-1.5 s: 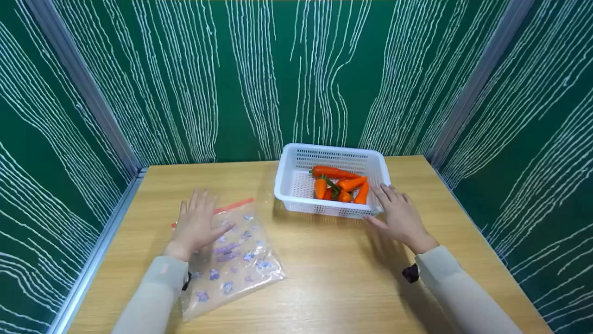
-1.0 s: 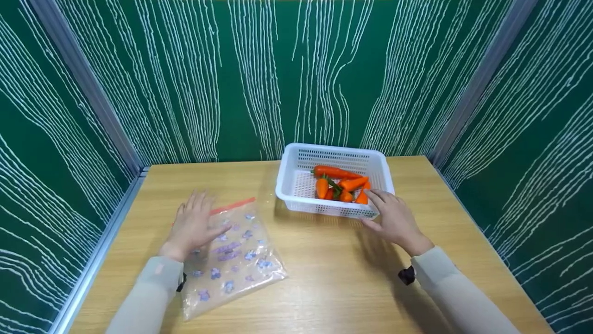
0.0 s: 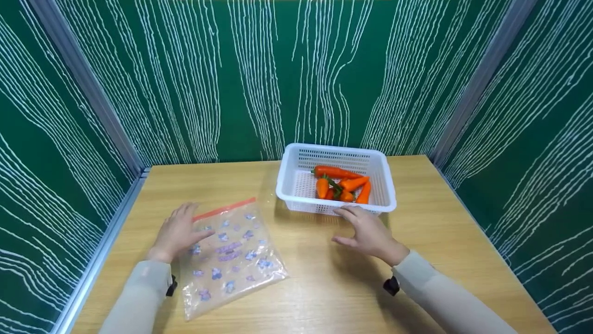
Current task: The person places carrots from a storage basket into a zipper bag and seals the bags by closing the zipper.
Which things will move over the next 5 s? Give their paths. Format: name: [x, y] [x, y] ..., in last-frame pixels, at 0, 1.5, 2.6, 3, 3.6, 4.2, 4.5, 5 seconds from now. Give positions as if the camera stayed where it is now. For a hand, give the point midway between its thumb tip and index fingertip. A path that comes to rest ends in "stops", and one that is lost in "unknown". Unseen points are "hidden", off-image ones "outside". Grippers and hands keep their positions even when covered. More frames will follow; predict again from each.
clear patterned zipper bag with red zip: [231, 256] [231, 256] [229, 256] [230, 256] [229, 256] [227, 254] [226, 249] [226, 236]
left hand: [220, 215] [197, 223] [197, 227] [196, 223] [193, 223] [194, 217] [192, 210] [193, 196]
right hand: [344, 222] [302, 249] [289, 267] [291, 269] [290, 269] [290, 268] [289, 255] [292, 230]

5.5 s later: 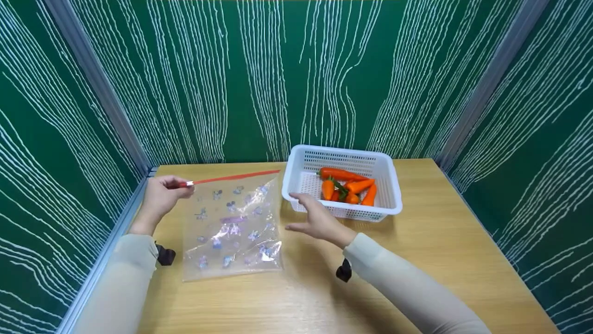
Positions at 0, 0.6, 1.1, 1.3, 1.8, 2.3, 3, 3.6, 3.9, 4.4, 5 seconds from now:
clear patterned zipper bag with red zip: [233, 225] [237, 216] [236, 207] [235, 201] [236, 195] [241, 209] [243, 225] [253, 230] [255, 218] [250, 220] [255, 224]
left hand: [205, 185] [211, 173] [213, 160] [212, 156] [214, 172] [242, 197] [268, 214] [280, 220] [274, 219] [272, 209] [280, 207]
right hand: [299, 208] [303, 182] [301, 177] [301, 174] [299, 173] [298, 183] [299, 190] [301, 194] [302, 195] [303, 185] [295, 202]

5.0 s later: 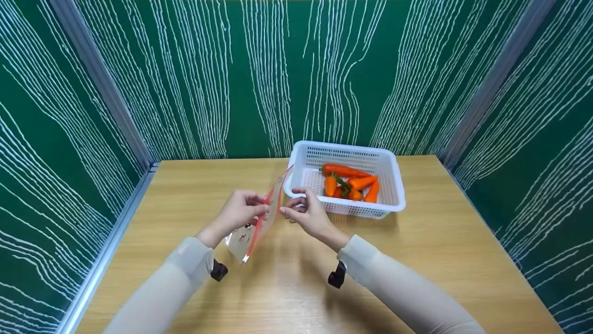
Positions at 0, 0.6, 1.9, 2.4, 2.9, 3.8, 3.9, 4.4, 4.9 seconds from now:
clear patterned zipper bag with red zip: [258, 220] [262, 223] [261, 229] [259, 236] [253, 238] [248, 236] stops
left hand: [283, 204] [288, 203] [273, 205] [283, 216] [283, 223] [281, 226] stops
right hand: [297, 198] [297, 207] [318, 228] [316, 236] [315, 234] [343, 202] [346, 201] [356, 196] [361, 194]

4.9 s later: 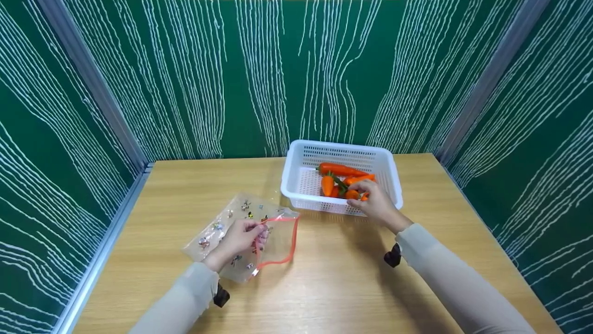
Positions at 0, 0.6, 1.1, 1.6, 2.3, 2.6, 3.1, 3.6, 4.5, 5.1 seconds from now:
orange carrot with green leaves: [352, 195] [353, 194] [353, 187] [352, 185] [355, 178] [356, 175] [356, 178] [354, 175] [357, 195] [351, 217]
right hand: [359, 194] [359, 191] [361, 187] [366, 181] [376, 160] [379, 156] [379, 154] [377, 151] [359, 165] [340, 202]

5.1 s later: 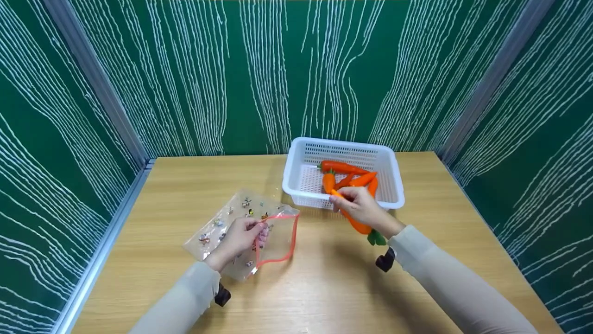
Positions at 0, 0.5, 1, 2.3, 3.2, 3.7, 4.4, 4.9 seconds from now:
orange carrot with green leaves: [353, 214] [348, 229] [344, 233] [315, 240] [301, 242] [292, 240] [282, 242] [280, 243]
left hand: [278, 226] [281, 227] [282, 227] [285, 223] [286, 219] [289, 219] [292, 220] [293, 221]
right hand: [342, 200] [334, 219] [336, 219] [318, 236] [319, 242] [313, 239] [300, 238] [299, 240]

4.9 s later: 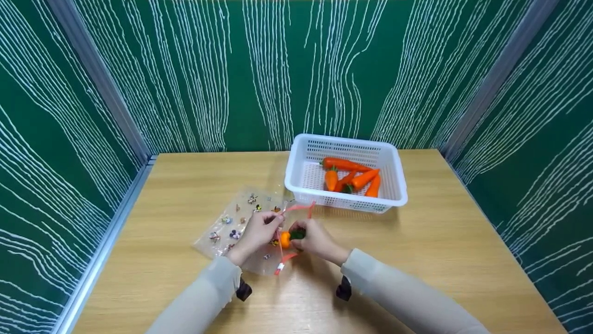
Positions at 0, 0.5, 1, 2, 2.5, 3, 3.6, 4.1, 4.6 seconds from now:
orange carrot with short green stem: [331, 180] [331, 180] [331, 180] [331, 180] [331, 180] [331, 180] [334, 180] [342, 179] [346, 180]
right hand: [301, 237] [305, 234] [316, 219] [333, 192] [337, 189] [333, 194] [337, 191] [352, 181] [361, 178]

